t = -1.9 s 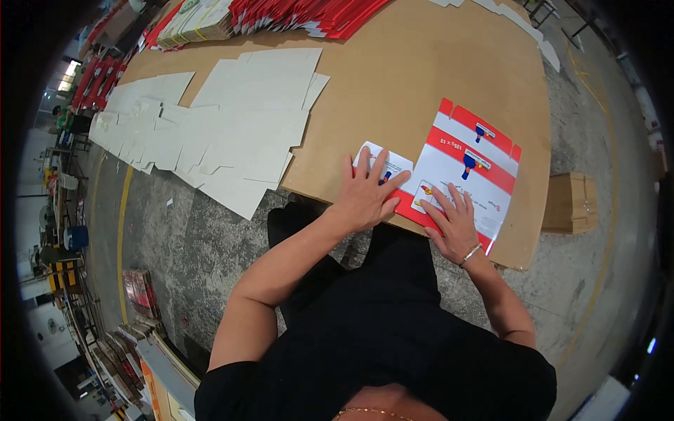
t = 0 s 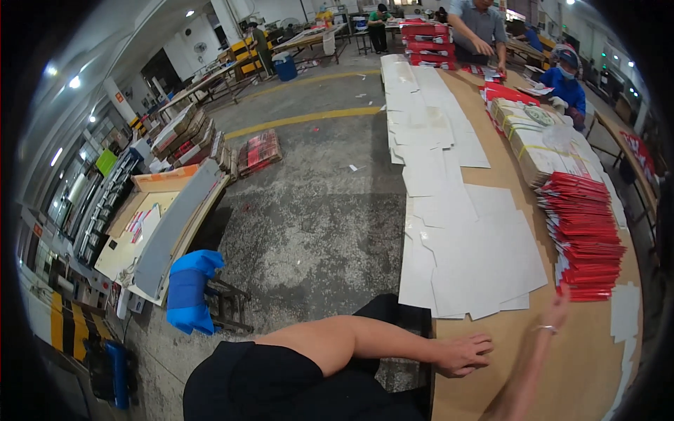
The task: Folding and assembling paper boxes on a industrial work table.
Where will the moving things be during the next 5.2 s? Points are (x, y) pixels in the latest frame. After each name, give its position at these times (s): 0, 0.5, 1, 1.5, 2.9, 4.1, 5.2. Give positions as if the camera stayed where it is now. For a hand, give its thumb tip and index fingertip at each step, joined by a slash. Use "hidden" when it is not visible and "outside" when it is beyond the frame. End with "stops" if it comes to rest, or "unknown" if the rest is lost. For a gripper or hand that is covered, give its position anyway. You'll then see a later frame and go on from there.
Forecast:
paper box blank, white inside with red printed outside: (451, 253) (479, 246) (473, 240) (495, 234) (481, 371) (494, 395) (493, 414)
left hand: (472, 369)/(490, 361) (493, 378)/(505, 369) (458, 358)/(459, 352) (438, 391)/(450, 391) outside (435, 384)/(474, 365) (458, 369)/(478, 375)
right hand: (553, 298)/(562, 289) (467, 323)/(466, 292) (475, 301)/(474, 287) (516, 334)/(523, 307) outside (462, 418)/(485, 403) outside

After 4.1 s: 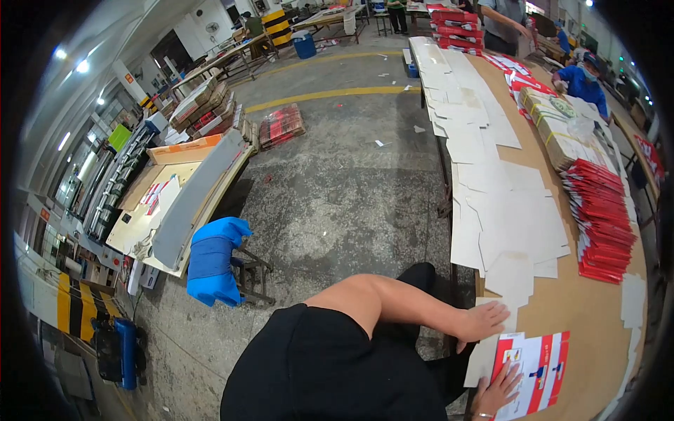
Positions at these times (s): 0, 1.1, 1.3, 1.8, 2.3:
paper box blank, white inside with red printed outside: (518, 356) (522, 371) (524, 373) (529, 378) (529, 377)
left hand: (465, 348)/(500, 327) (485, 332)/(505, 335) (485, 314)/(507, 319) (517, 332)/(535, 316) (504, 362)/(519, 361)
right hand: (489, 381)/(508, 365) (488, 393)/(515, 382) (486, 395)/(513, 383) (490, 398)/(510, 384) (490, 396)/(503, 380)

